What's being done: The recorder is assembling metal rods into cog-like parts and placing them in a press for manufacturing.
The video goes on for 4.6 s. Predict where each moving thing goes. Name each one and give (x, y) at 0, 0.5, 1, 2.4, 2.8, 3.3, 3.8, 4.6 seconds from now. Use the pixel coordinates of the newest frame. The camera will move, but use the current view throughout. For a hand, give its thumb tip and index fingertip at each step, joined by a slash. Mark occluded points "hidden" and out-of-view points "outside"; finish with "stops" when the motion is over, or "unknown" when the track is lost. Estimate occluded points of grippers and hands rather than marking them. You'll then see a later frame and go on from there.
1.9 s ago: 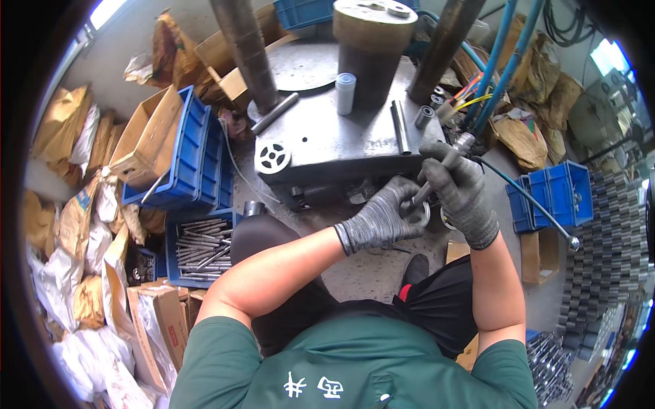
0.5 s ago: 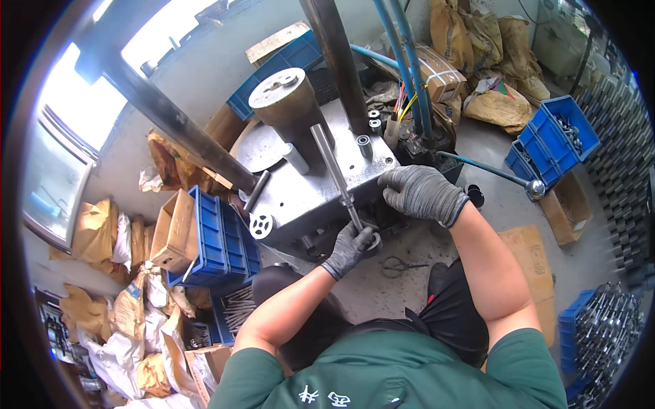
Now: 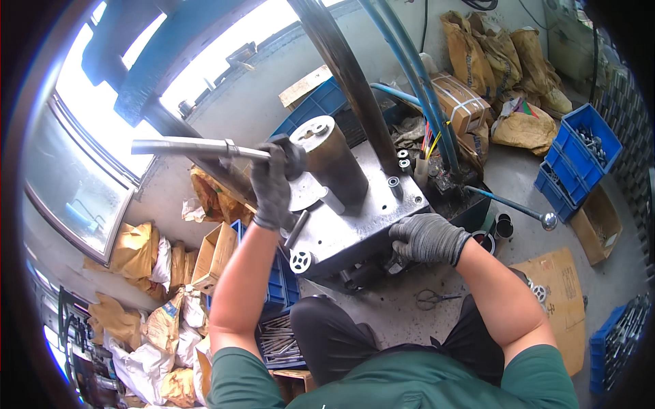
steel shaft with cog-like rotor: (268, 156) (275, 116) (290, 112) (293, 100) stops
long steel sleeve tube: (178, 147) (238, 67) (250, 65) (274, 68) (272, 67) (274, 68) (276, 71) (278, 80)
blue press lever with ball knob: (509, 203) (509, 203) (509, 203) (498, 220) (497, 219) (499, 218) (497, 217) (495, 164)
left hand: (280, 146)/(285, 143) (288, 115)/(288, 115) (303, 114)/(302, 112) (299, 101)/(302, 104) stops
right hand: (398, 245)/(400, 238) (395, 255)/(395, 245) (391, 267)/(393, 254) (510, 271)/(521, 268) (511, 268)/(521, 264) (512, 268)/(523, 263) (512, 266)/(523, 260) (516, 112)/(505, 102)

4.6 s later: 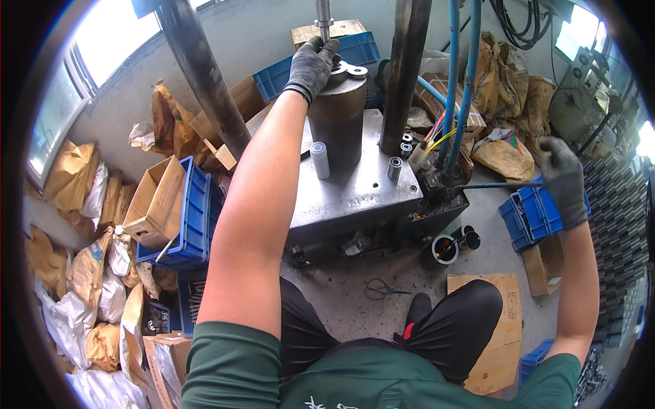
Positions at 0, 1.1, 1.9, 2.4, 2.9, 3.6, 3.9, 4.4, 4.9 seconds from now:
steel shaft with cog-like rotor: (326, 40) (329, 41) (328, 46) (329, 45) (325, 52) (324, 54) (334, 47) (340, 52) (341, 51)
long steel sleeve tube: (322, 10) (326, 17) (326, 17) (328, 19) (323, 21) (320, 5) outside (336, 5) (340, 9)
blue press lever with ball knob: (504, 185) (492, 232) (493, 228) (509, 198) (505, 162) (510, 166) (503, 201) (510, 219) (510, 219)
left hand: (337, 42)/(335, 45) (338, 38)/(337, 43) (337, 43)/(338, 43) (340, 42)/(331, 37) (322, 31)/(322, 36) (309, 26)/(322, 37) (339, 30)/(338, 41) (337, 24)/(345, 42) (343, 25)/(343, 43)
right hand: (549, 154)/(544, 142) (509, 286)/(508, 283) (512, 284)/(508, 275) (544, 167)/(546, 169) (523, 91)/(532, 99) (528, 110)/(535, 118) (536, 189)/(541, 189) (420, 185)/(418, 167) (400, 170)/(403, 163)

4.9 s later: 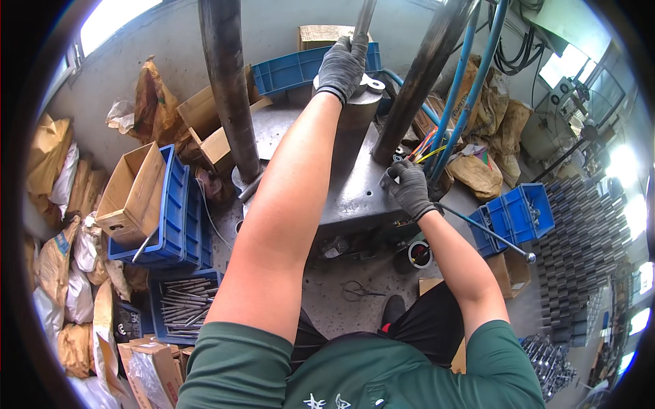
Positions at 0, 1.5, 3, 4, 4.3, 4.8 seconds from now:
steel shaft with cog-like rotor: (355, 59) (350, 54) (358, 56) (371, 55) stops
long steel sleeve tube: (364, 18) outside outside outside stops
blue press lever with ball knob: (485, 229) (485, 229) (492, 180) (484, 227) (477, 227) (469, 244)
small steel bearing: (392, 173) (358, 78) (365, 88) stops
left hand: (365, 35)/(356, 51) (317, 6)/(329, 24) outside/(345, 17) outside/(376, 21) stops
right hand: (388, 180)/(391, 174) (351, 86)/(364, 73) (508, 118)/(535, 107) (505, 230)/(509, 208) (494, 256)/(486, 244) (482, 292)/(479, 289)

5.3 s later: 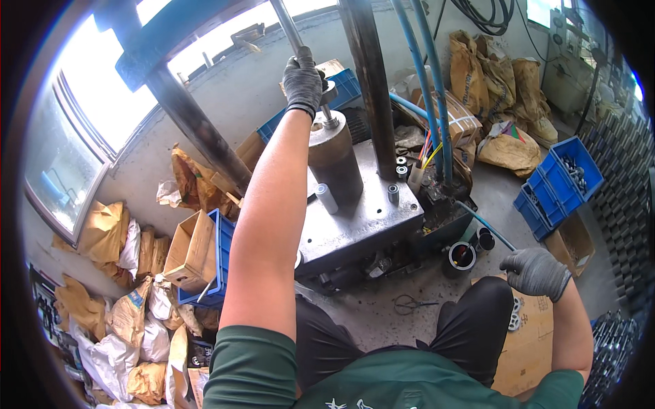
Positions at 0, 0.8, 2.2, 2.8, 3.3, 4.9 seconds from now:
steel shaft with cog-like rotor: (323, 95) (322, 95) (325, 96) (325, 108) (392, 273) (437, 297)
long steel sleeve tube: (288, 26) (287, 27) (288, 29) (278, 55) (357, 219) (415, 227)
blue press lever with ball knob: (493, 231) (491, 227) (490, 180) (491, 167) (503, 210) (503, 210)
small steel bearing: (332, 124) (330, 123) (332, 123) (379, 221) (412, 300) hidden
left hand: (303, 44)/(313, 63) (304, 45)/(312, 64) (306, 49)/(317, 67) (307, 79)/(318, 87) (365, 235)/(378, 243) (418, 257)/(425, 252)
right hand: (513, 275)/(507, 268) (515, 268)/(509, 263) (504, 116)/(505, 115) (491, 103)/(494, 103) (537, 160)/(531, 158) (446, 288)/(442, 286)

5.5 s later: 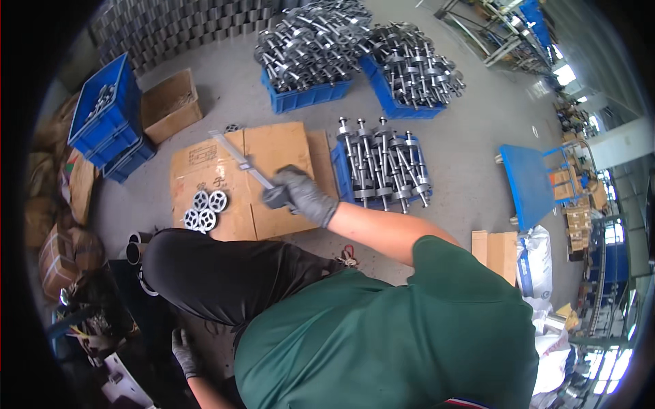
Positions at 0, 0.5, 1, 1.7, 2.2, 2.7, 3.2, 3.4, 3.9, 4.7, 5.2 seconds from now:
steel shaft with cog-like rotor: (276, 193) (369, 168) (397, 171) (391, 175) (391, 175) (391, 175) hidden hidden hidden hidden hidden
left hand: (183, 331)/(182, 328) (188, 333)/(190, 332) (193, 337)/(194, 335) (196, 341)/(197, 340) (198, 338)/(198, 337) (197, 334)/(195, 332) (190, 341)/(182, 336) (188, 357)/(181, 354) outside outside (304, 402)/(305, 401)
right hand: (276, 174)/(274, 185) (375, 162)/(373, 165) (397, 165)/(391, 172) (380, 189)/(384, 190) (377, 193)/(400, 186) (374, 192)/(386, 189) (306, 155)/(300, 151) (154, 216)/(154, 211) (151, 334)/(147, 332) (150, 298)/(149, 307) (145, 305)/(148, 302)

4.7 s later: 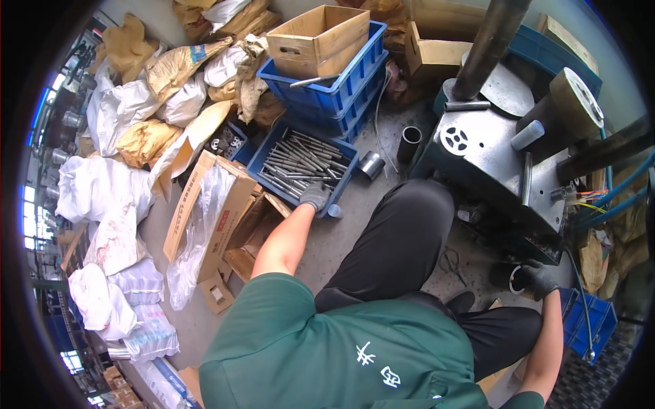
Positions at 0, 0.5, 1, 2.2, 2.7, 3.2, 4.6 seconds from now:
cog-like metal rotor: (455, 140) (455, 140) (455, 140) (455, 140) (456, 143) (460, 146) (502, 265)
stepped steel rod: hidden hidden (296, 187) (427, 82) (464, 95) (476, 109) (516, 215)
left hand: (327, 185)/(322, 185) (322, 201)/(319, 200) (303, 186)/(301, 181) (453, 118)/(449, 119) (461, 138)/(456, 126) (460, 164)/(458, 117) (502, 270)/(504, 262)
right hand: (520, 281)/(519, 270) (524, 271)/(520, 269) (521, 278)/(519, 267) (517, 262)/(516, 260) (519, 249)/(518, 242) (472, 82)/(484, 54) (559, 202)/(569, 194)

